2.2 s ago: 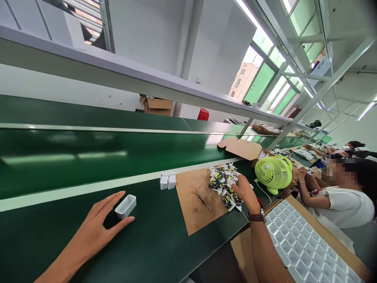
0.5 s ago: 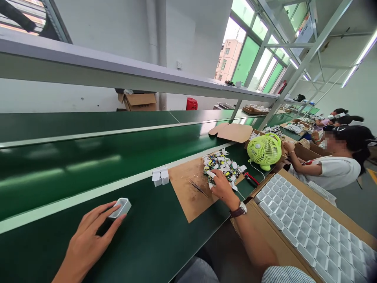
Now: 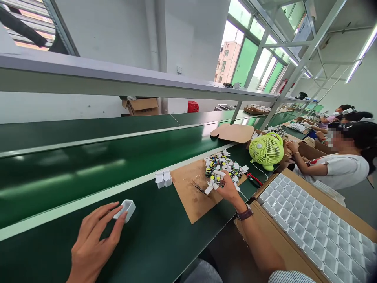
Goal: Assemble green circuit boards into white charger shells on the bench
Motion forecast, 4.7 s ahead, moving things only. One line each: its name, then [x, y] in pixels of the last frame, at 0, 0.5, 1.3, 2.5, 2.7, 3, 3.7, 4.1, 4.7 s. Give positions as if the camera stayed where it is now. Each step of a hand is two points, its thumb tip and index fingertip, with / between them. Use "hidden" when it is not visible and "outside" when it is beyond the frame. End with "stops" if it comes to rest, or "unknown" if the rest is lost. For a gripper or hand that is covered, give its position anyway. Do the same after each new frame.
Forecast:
green circuit board with plug cap: [214, 181] [187, 196] [176, 197] [153, 203] [153, 208] [156, 220] [146, 204] [148, 203] [140, 204]
green circuit board with plug cap: [220, 180] [192, 193] [202, 184] [208, 185] stops
left hand: [126, 215]/[126, 208] [191, 194]/[185, 182] [178, 190]/[177, 185] [154, 201]/[151, 190] [155, 209]/[152, 195] [139, 217]/[146, 198] [127, 217]/[126, 198] [131, 217]/[127, 201] [138, 214]/[124, 193]
right hand: [215, 186]/[212, 173] [191, 202]/[185, 186] [201, 186]/[200, 176] [163, 210]/[157, 191] [171, 205]/[158, 199] [170, 221]/[161, 206] [159, 204]/[144, 194] [158, 206]/[148, 192] [152, 209]/[142, 194]

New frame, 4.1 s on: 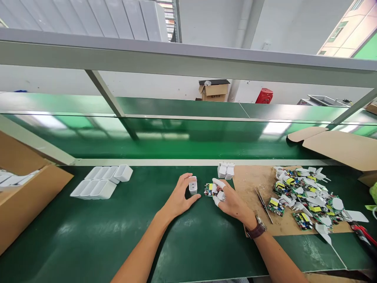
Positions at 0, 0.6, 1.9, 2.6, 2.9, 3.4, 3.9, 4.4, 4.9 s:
white charger shell: [193, 186] [199, 189] [200, 190] [205, 192] [206, 195] [204, 190] [204, 187] [202, 193] [201, 192]
left hand: [196, 194]/[196, 179] [201, 195]/[197, 172] [203, 195]/[198, 174] [206, 200]/[203, 176] [202, 192]/[197, 173] [204, 195]/[192, 171] [205, 198]/[190, 171] [201, 193]/[194, 173] [200, 194]/[196, 175]
right hand: [217, 197]/[213, 180] [215, 200]/[213, 184] [215, 201]/[212, 183] [206, 207]/[208, 183] [213, 198]/[209, 187] [212, 197]/[205, 189] [212, 198]/[203, 190] [210, 200]/[203, 191] [209, 199]/[202, 190]

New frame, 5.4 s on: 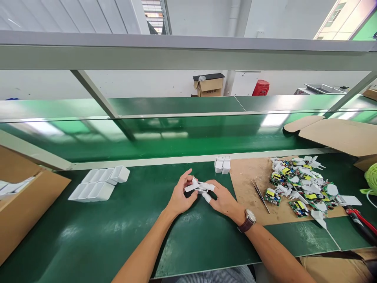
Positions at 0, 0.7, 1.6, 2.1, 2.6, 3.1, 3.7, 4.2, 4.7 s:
white charger shell: [199, 188] [201, 186] [201, 188] [202, 193] [201, 193] [206, 170] [211, 164] stops
white charger shell: [121, 174] [121, 174] [121, 174] [121, 174] [121, 174] [121, 174] [121, 174] [121, 174] [143, 171]
left hand: [197, 190]/[192, 171] [205, 196]/[199, 178] [200, 190]/[195, 188] [204, 200]/[204, 194] [203, 205]/[200, 198] [208, 175]/[206, 171] [215, 170]/[213, 165] [183, 173]/[180, 162] [153, 173]/[146, 168]
right hand: [206, 195]/[200, 187] [207, 185]/[202, 188] [199, 203]/[203, 174] [197, 206]/[203, 174] [201, 207]/[202, 177] [230, 175]/[232, 160] [226, 173]/[226, 159] [223, 180]/[218, 171] [220, 183]/[214, 174]

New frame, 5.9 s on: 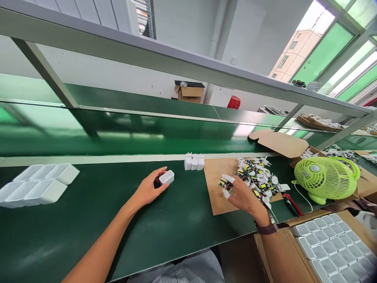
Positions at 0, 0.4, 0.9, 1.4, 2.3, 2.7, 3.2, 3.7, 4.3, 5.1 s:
green circuit board with plug cap: [226, 184] [178, 185] [177, 188] [178, 186] [179, 185] [177, 188] [171, 193] [181, 187] [187, 190] [183, 179]
left hand: [168, 184]/[167, 169] [170, 189]/[171, 179] [176, 192]/[180, 188] [176, 193]/[178, 190] [181, 201]/[182, 198] [178, 193]/[180, 185] [179, 194]/[181, 184] [171, 186]/[167, 166] [171, 188]/[168, 169] [175, 191]/[167, 171]
right hand: [226, 190]/[221, 178] [178, 188]/[179, 172] [177, 188]/[175, 172] [173, 190]/[172, 173] [167, 196]/[168, 177] [170, 203]/[168, 184] [166, 211]/[158, 198] [186, 193]/[181, 175] [194, 193]/[183, 181] [188, 183]/[187, 169]

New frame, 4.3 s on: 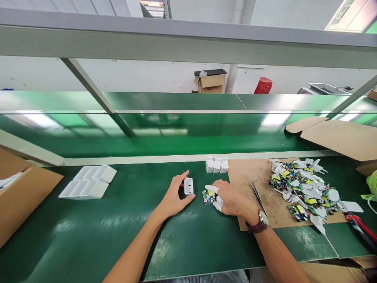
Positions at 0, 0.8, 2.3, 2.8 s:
green circuit board with plug cap: [209, 197] [205, 184] [198, 187] [199, 187]
right hand: [216, 201]/[204, 186] [210, 190]/[208, 173] [210, 196]/[201, 180] [209, 195]/[202, 178]

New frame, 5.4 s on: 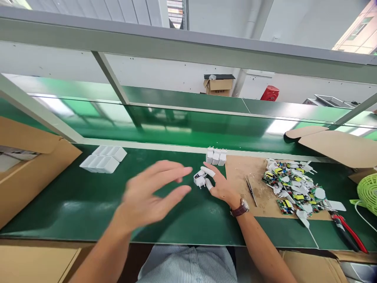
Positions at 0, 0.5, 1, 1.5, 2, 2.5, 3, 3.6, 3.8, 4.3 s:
white charger shell: [200, 180] [201, 176] [198, 174] [194, 174] [194, 174] [200, 175] [198, 173] [201, 174] stops
left hand: [180, 191]/[181, 170] [192, 165]/[196, 166] [193, 176]/[189, 155] [195, 176]/[191, 159] [194, 176]/[192, 160] [202, 183]/[194, 161] [200, 182]/[193, 161] [200, 181]/[203, 177] stops
right hand: [209, 180]/[201, 166] [202, 183]/[199, 174] [202, 182]/[197, 174] [200, 180]/[196, 174] [200, 179]/[195, 173] [204, 169]/[198, 172] [204, 169]/[199, 173] [198, 184]/[203, 163] stops

